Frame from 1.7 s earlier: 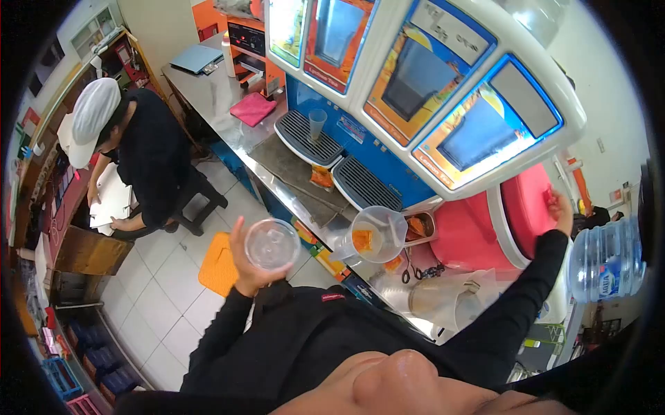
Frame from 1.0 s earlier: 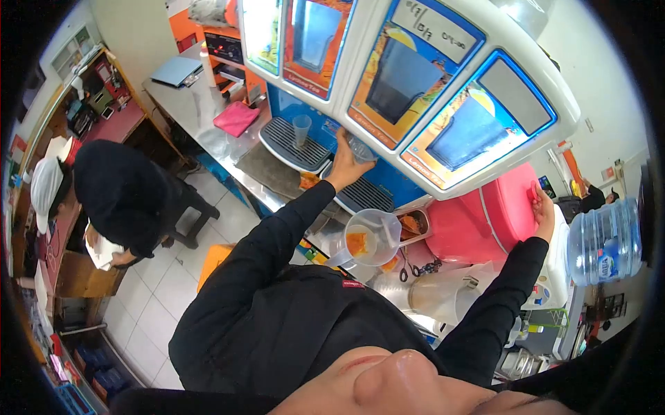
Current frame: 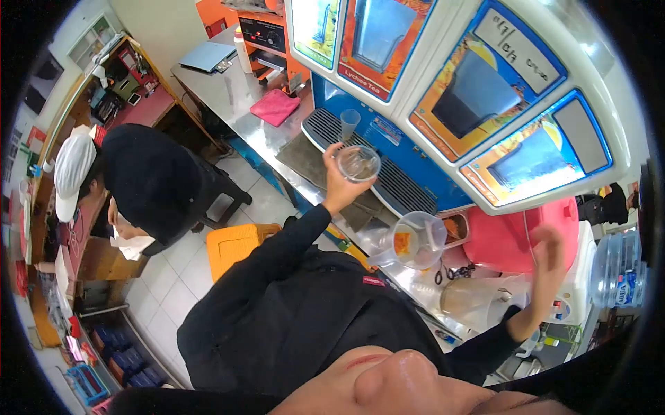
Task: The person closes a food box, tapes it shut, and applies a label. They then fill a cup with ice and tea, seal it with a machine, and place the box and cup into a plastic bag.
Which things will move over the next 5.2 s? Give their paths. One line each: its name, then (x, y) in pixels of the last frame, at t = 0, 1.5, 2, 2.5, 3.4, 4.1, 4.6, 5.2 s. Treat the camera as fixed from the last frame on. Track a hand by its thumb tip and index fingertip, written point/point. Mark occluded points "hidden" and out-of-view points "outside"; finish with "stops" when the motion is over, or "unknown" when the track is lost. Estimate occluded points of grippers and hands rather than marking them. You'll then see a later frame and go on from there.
clear plastic drink cup: (357, 164) (270, 112) (273, 114) (268, 120) (310, 120) (363, 140) (376, 153) (372, 153)
small clear measuring cup: (349, 124) hidden hidden hidden hidden (414, 162) (399, 164) (396, 158)
left hand: (375, 179)/(344, 144) (282, 126)/(259, 93) (288, 127)/(261, 95) (284, 133)/(255, 101) (318, 140)/(307, 95) (363, 162)/(368, 114) (376, 175)/(385, 127) (372, 176)/(379, 126)
right hand: (538, 242)/(545, 227) (414, 148)/(425, 153) (416, 152)/(421, 155) (414, 149)/(431, 159) (412, 148)/(432, 158) (401, 159)/(424, 164) (405, 180)/(415, 160) (403, 175)/(406, 153)

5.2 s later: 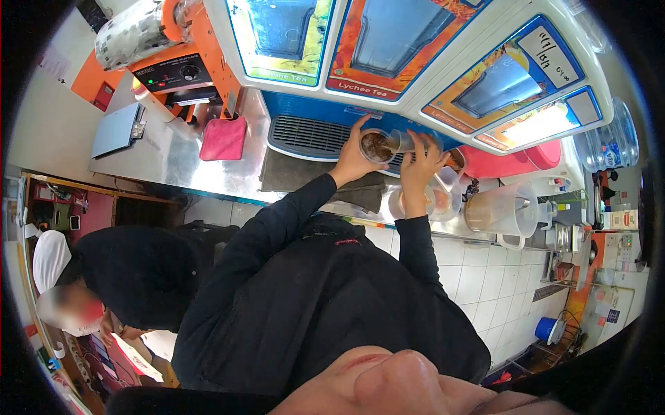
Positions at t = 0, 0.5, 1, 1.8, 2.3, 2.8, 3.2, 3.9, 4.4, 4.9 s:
clear plastic drink cup: (376, 146) (365, 146) (308, 155) (157, 114) (166, 116) (161, 122) hidden hidden hidden hidden
metal sliding tray of the cup sealer: (190, 96) (190, 96) (190, 96) (185, 109) (187, 136) (168, 136) (185, 101) hidden hidden hidden
roll of printed sealing film: (133, 35) (133, 35) (133, 35) (133, 35) (133, 35) (133, 35) (133, 35) (139, 41) (163, 20) (164, 24)
left hand: (387, 168)/(369, 116) (380, 166)/(352, 115) (333, 166)/(277, 133) (169, 121)/(195, 101) (169, 166)/(190, 150) (156, 179)/(175, 159) (174, 118)/(185, 108) (146, 57)/(122, 48) (146, 31)/(138, 13) (148, 36)/(140, 18)
right hand: (413, 152)/(409, 133) (388, 142)/(403, 134) (370, 165)/(388, 154) (163, 126)/(150, 100) (169, 126)/(159, 103) (171, 131)/(160, 107) (73, 36)/(74, 32) outside outside (120, 165)/(111, 159)

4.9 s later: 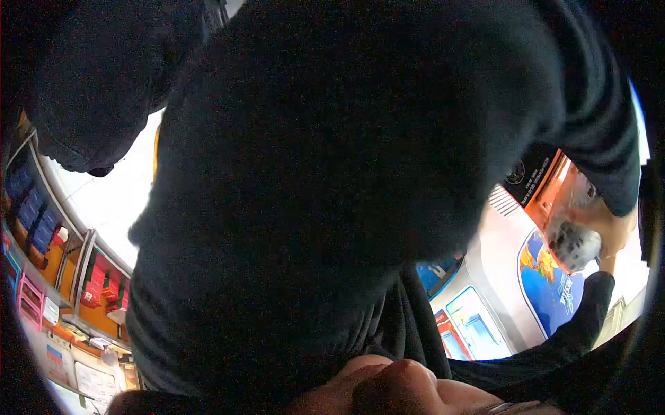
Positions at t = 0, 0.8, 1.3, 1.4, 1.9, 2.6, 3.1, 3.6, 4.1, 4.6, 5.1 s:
black-handled sealer lever: (601, 263) (601, 263) (601, 263) (601, 263) (601, 263) (595, 270) (568, 322) (499, 319) (498, 314) stops
roll of printed sealing film: (575, 223) (571, 229) (573, 222) (588, 195) (588, 188) (582, 183) (582, 178) (590, 186) stops
left hand: (578, 231)/(590, 263) (580, 224)/(598, 241) (568, 239)/(586, 250) (562, 253)/(585, 257) (555, 273)/(590, 232) (558, 284)/(602, 249) (565, 288)/(600, 257) (570, 298)/(603, 279) (580, 254)/(596, 260) (483, 360)/(503, 343) (505, 117)/(500, 124)
right hand: (474, 118)/(501, 91) (128, 61)/(131, 45) (59, 58)/(73, 47) unknown

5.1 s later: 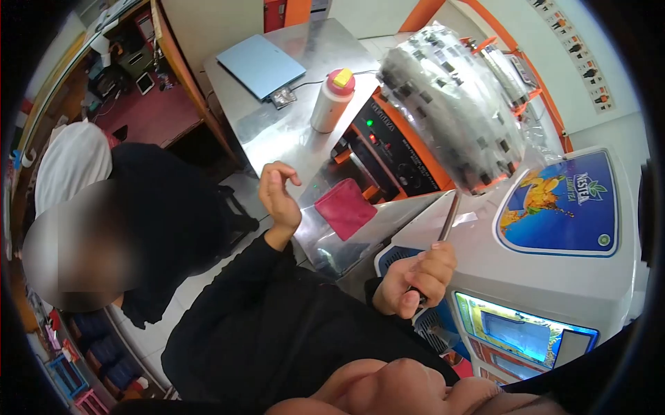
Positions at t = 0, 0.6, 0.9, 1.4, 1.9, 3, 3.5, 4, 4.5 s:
clear plastic drink cup: hidden hidden hidden hidden (376, 162) (347, 187) (357, 290) (306, 401) outside
metal sliding tray of the cup sealer: (372, 169) (372, 169) (372, 169) (372, 169) (361, 175) (330, 190) (344, 196) stops
black-handled sealer lever: (424, 287) (428, 290) (451, 283) (582, 115) (581, 116) (581, 116) (581, 116) hidden hidden
left hand: (271, 173)/(291, 174) (276, 157)/(290, 165) (268, 159)/(283, 167) (302, 163)/(311, 161) (323, 168)/(344, 173) (301, 166)/(340, 168) (277, 265)/(299, 259) (256, 355)/(269, 348) outside
right hand: (408, 296)/(411, 277) (408, 296)/(413, 279) (453, 276)/(450, 266) (559, 100)/(568, 110) (472, 281)/(489, 258) (344, 206)/(345, 170) (370, 310)/(390, 299) outside/(329, 405) outside

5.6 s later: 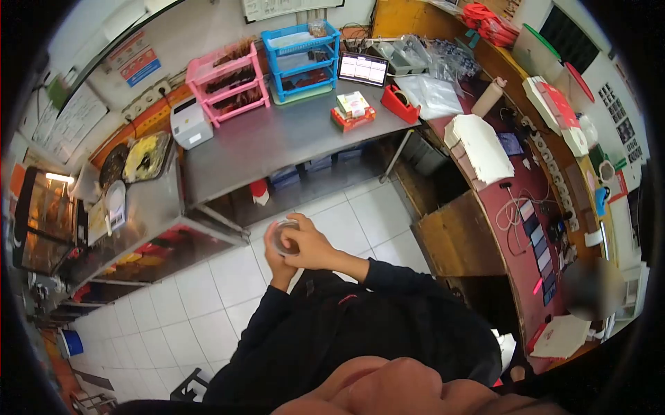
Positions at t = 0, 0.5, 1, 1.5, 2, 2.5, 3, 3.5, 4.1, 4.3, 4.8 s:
clear plastic drink cup: (285, 238) (302, 110) (311, 97) stops
clear plastic bag: hidden (436, 70) (435, 74) (437, 51) (414, 44) (372, 45) (312, 85) (303, 92) (313, 94) stops
left hand: (300, 240)/(275, 221) (313, 111)/(296, 99) (317, 93)/(298, 88) (362, 70)/(355, 68) (397, 61)/(407, 65) (344, 75)/(349, 75) (266, 144)/(271, 146) (284, 124)/(289, 131) (285, 115)/(288, 121) (287, 117)/(289, 127) (295, 123)/(302, 127)
right hand: (289, 256)/(295, 242) (421, 104)/(422, 103) (431, 91)/(433, 90) (450, 67)/(447, 66) (442, 55)/(438, 53) (406, 49)/(402, 49) (323, 66)/(322, 68) (310, 107)/(308, 97) (314, 114)/(312, 107) stops

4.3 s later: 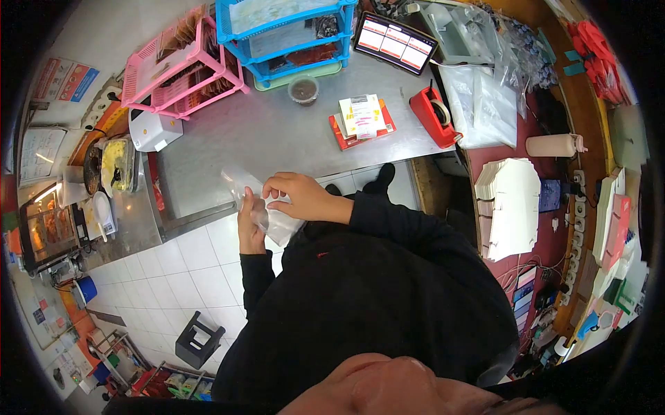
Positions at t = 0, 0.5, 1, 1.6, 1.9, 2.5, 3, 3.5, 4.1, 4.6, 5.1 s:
clear plastic bag: (262, 205) (269, 201) (273, 201) (281, 199) (279, 199) (281, 192) (286, 186) (287, 190) (285, 172) (298, 115) (267, 178)
left hand: (244, 187)/(249, 199) (257, 193)/(270, 190) (250, 194)/(265, 194) (262, 205)/(263, 197) (265, 199)/(266, 188) (273, 188)/(282, 178) (264, 195)/(257, 183) (272, 175)/(265, 181) (286, 155)/(283, 158) (245, 143)/(242, 135) (222, 181)/(223, 172)
right hand: (273, 207)/(271, 197) (275, 204)/(272, 195) (275, 210)/(276, 198) (283, 198)/(284, 183) (283, 194)/(286, 179) (281, 211)/(291, 197) (318, 180)/(322, 172) (302, 198)/(301, 191) (289, 203)/(287, 197) (288, 172)/(288, 127) (276, 160)/(271, 147)

